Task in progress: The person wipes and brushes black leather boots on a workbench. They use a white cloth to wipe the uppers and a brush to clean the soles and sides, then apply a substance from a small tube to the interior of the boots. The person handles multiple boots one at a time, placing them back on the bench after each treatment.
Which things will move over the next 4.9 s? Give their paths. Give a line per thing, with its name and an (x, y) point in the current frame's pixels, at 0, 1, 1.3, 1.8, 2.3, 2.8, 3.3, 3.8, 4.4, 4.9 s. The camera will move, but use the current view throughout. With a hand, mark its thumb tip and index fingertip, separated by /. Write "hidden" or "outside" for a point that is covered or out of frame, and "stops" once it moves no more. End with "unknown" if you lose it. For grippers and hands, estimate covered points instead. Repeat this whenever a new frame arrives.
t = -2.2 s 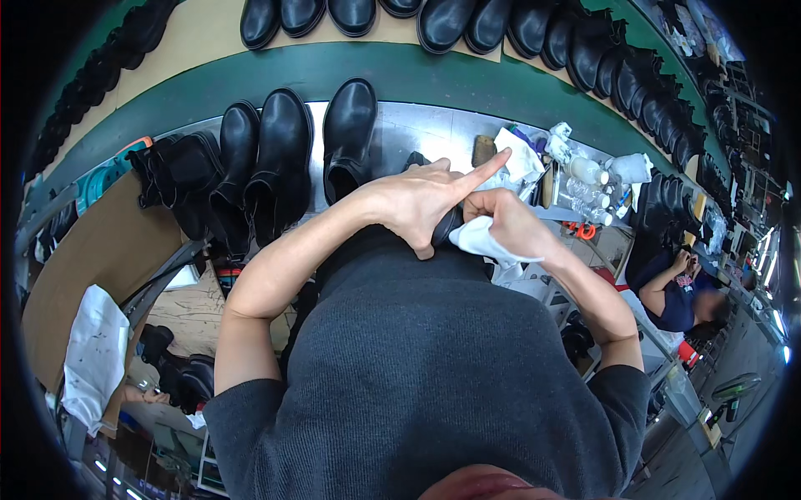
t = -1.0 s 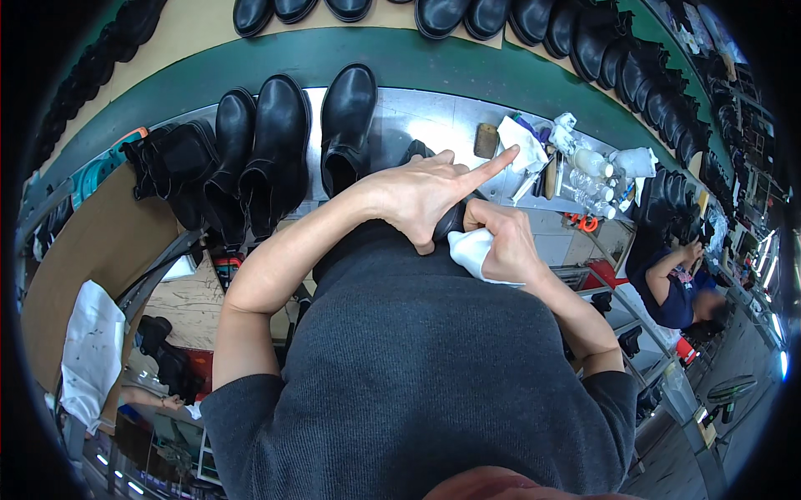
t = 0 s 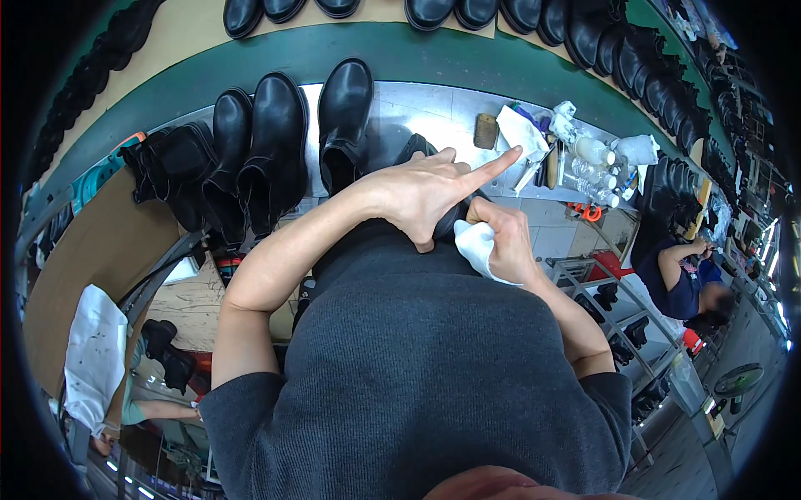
black leather ankle boot: (438, 197) (438, 201) (443, 214) (474, 212) (479, 221) (484, 219) (460, 210) (451, 204) stops
large white cloth: (476, 246) (494, 237) (509, 230) (558, 198) (583, 206) (608, 203) (514, 267) (504, 262) (497, 263) (488, 269)
left hand: (425, 237)/(513, 152) (423, 242)/(512, 157) (420, 242)/(510, 159) (415, 237)/(502, 147) (420, 244)/(502, 164) (434, 245)/(513, 156) (435, 243)/(510, 147) (432, 243)/(508, 151) stops
right hand: (464, 238)/(473, 230) (465, 227)/(476, 230) (460, 216)/(469, 222) (532, 175)/(524, 168) (580, 187)/(581, 180) (599, 183)/(598, 179) (469, 248)/(477, 234) (463, 239)/(478, 235) (463, 237)/(476, 234) (457, 244)/(476, 243)

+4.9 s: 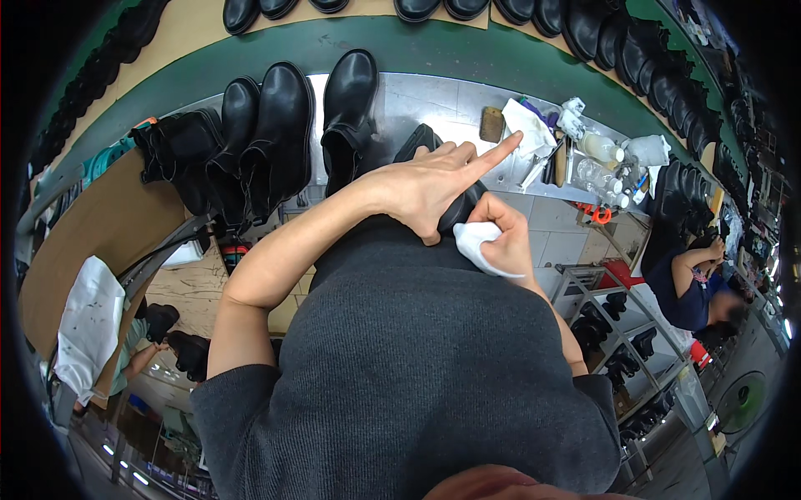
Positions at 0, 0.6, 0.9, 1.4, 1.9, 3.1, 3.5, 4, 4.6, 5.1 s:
black leather ankle boot: (448, 190) (447, 191) (447, 191) (447, 190) (447, 191) (444, 199) (478, 203) (478, 200) (482, 196) (469, 182)
large white cloth: (478, 245) (482, 235) (479, 236) (474, 239) (474, 233) (505, 220) (566, 133) (565, 117) stops
small white rag: (531, 129) (531, 129) (531, 129) (531, 129) (531, 129) (531, 129) (531, 129) (524, 128) (581, 170) (563, 173)
left hand: (428, 233)/(514, 138) (429, 232)/(513, 139) (428, 232)/(514, 139) (428, 232)/(515, 141) (427, 231)/(516, 141) (423, 236)/(512, 144) (426, 224)/(494, 121) (424, 221)/(486, 117) (429, 226)/(481, 113) (422, 225)/(451, 107)
right hand: (456, 231)/(475, 231) (460, 220)/(478, 221) (461, 223)/(477, 222) (466, 228)/(477, 226) (465, 226)/(477, 224) (466, 209)/(473, 213) (503, 124)/(511, 116) (545, 145)/(546, 127) (602, 162)/(602, 157) (569, 175)/(582, 154)

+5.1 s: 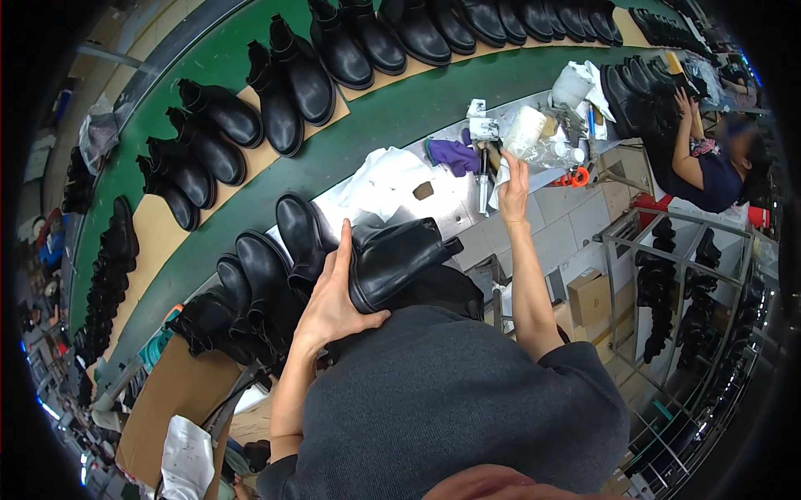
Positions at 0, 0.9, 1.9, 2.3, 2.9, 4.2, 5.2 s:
black leather ankle boot: (394, 262) (300, 166) (304, 151) (318, 159) (306, 169) (344, 208) (347, 206)
black leather ankle boot: (303, 242) (303, 242) (303, 242) (303, 242) hidden (314, 245) (284, 248)
small white rag: (503, 177) (384, 216) (356, 172) (345, 193) (346, 200) (452, 197) hidden
left hand: (381, 314)/(343, 219) (341, 221)/(308, 185) (356, 192)/(242, 168) (346, 212)/(270, 179) (350, 219)/(280, 187) (305, 266)/(291, 259) (244, 249)/(275, 228)
right hand: (513, 173)/(507, 148) (352, 184)/(356, 181) (340, 157)/(351, 154) (341, 183)/(340, 166) (335, 193)/(330, 161) (346, 196)/(358, 190) (373, 143)/(334, 183)

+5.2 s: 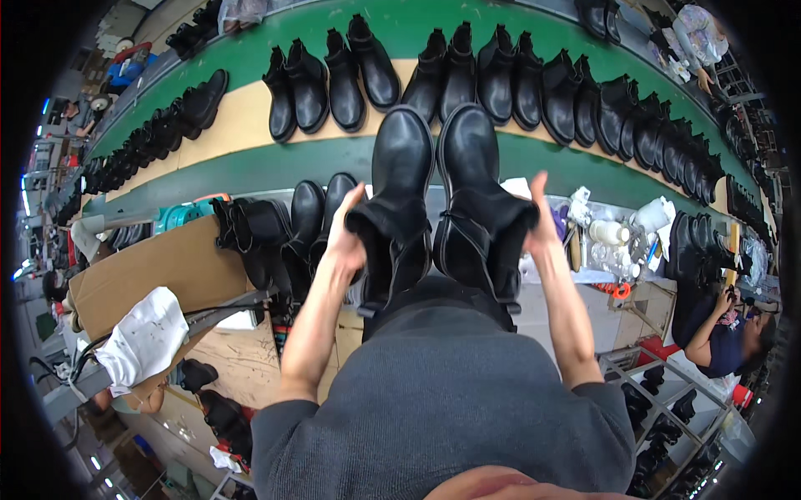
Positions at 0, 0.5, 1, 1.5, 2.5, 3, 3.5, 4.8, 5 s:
black leather ankle boot: (478, 206) (483, 223) (486, 225) (481, 215) (443, 205) (219, 53) (249, 77) (265, 73) (265, 73)
black leather ankle boot: (396, 206) (393, 228) (393, 236) (387, 226) (397, 196) (177, 52) (225, 71) hidden hidden
black leather ankle boot: (280, 96) (280, 96) (280, 96) (280, 96) (280, 96) (280, 96) (280, 96) (432, 216) (427, 226)
black leather ankle boot: (308, 87) (308, 87) (308, 87) (308, 87) (308, 87) (308, 87) (308, 87) (401, 182) (396, 207)
left hand: (363, 183)/(401, 185) (366, 173)/(402, 181) (406, 186)/(410, 194) (364, 185)/(395, 184) (420, 246)/(409, 245) (192, 95)/(184, 101) (221, 81)/(215, 80) (365, 208)/(364, 214) (389, 233)/(390, 235)
right hand: (531, 174)/(475, 183) (485, 167)/(460, 186) (469, 179)/(471, 191) (502, 152)/(436, 186) (457, 205)/(452, 216) (463, 177)/(465, 172) (453, 200)/(459, 193) (530, 239)/(535, 226) (539, 244)/(547, 234)

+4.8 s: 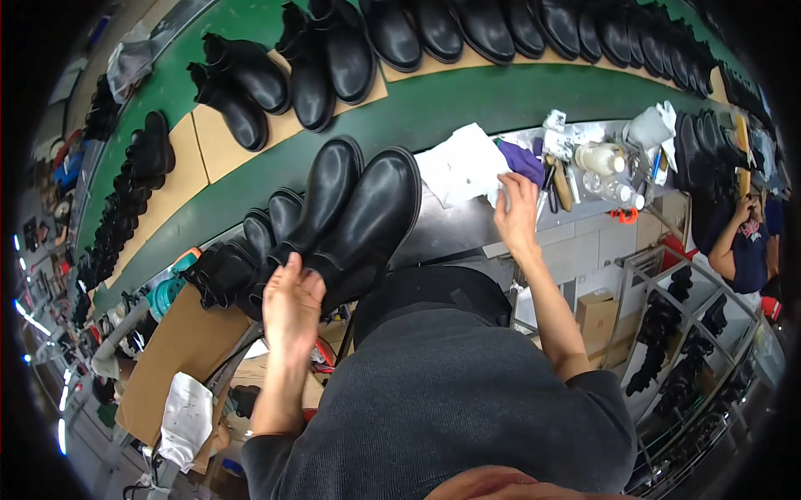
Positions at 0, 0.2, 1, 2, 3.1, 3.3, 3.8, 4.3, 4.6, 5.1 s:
black leather ankle boot: (367, 225) (380, 216) (378, 213) (381, 213) stops
black leather ankle boot: (317, 206) (339, 211) (338, 216) (342, 223) stops
small white rag: (492, 190) (509, 197) (542, 176) stops
brown cleaning block: hidden hidden (495, 199) (364, 213) (366, 203) (397, 229) (412, 223) (366, 208) (418, 225) (391, 217)
left hand: (288, 259)/(289, 267) (338, 247)/(341, 247) (362, 248)/(366, 254) (380, 252)/(382, 267) (385, 252)/(382, 237) (380, 251)/(376, 232) (379, 250)/(376, 235) (376, 246)/(372, 231) (381, 248)/(377, 232) (383, 250)/(377, 232)
right hand: (502, 195)/(503, 178) (514, 196)/(520, 183) (484, 202)/(512, 185) (359, 211)/(367, 202) (362, 204)/(366, 189) (390, 230)/(393, 214) (407, 227)/(410, 210) (362, 211)/(363, 194) (414, 226)/(415, 211) (384, 221)/(390, 205)

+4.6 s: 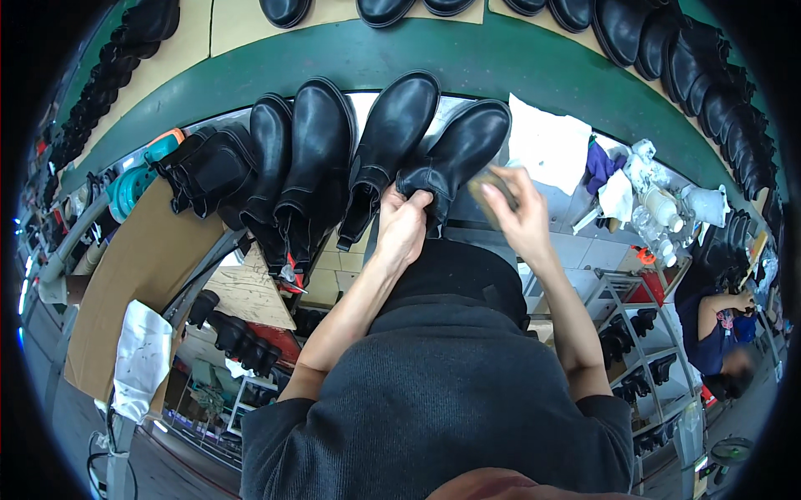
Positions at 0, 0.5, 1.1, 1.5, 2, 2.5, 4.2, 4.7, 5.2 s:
brown cleaning block: (492, 190) (463, 167) (448, 130) (377, 111) (369, 114) (449, 125) (511, 166) stops
slim black and silver applicator tool: (587, 219) (587, 219) hidden hidden hidden hidden (429, 222) (420, 201) (424, 200)
small cloth-wrapped white container: (641, 165) (641, 165) (641, 165) (641, 165) (641, 165) (641, 165) (308, 153) (363, 213) (364, 210)
left hand: (432, 196)/(435, 176) (433, 198)/(435, 174) (385, 208)/(378, 190) (384, 165)/(396, 178) (407, 180)/(409, 171) (409, 176)/(404, 169) (294, 156)/(297, 130) (349, 236)/(378, 193) (349, 235)/(379, 190)
right hand: (485, 189)/(491, 171) (453, 168)/(464, 150) (446, 120)/(453, 104) (371, 124)/(374, 104) (367, 123)/(370, 107) (442, 130)/(445, 111) (457, 255)/(453, 215) (465, 236)/(447, 205) (476, 237)/(455, 208)

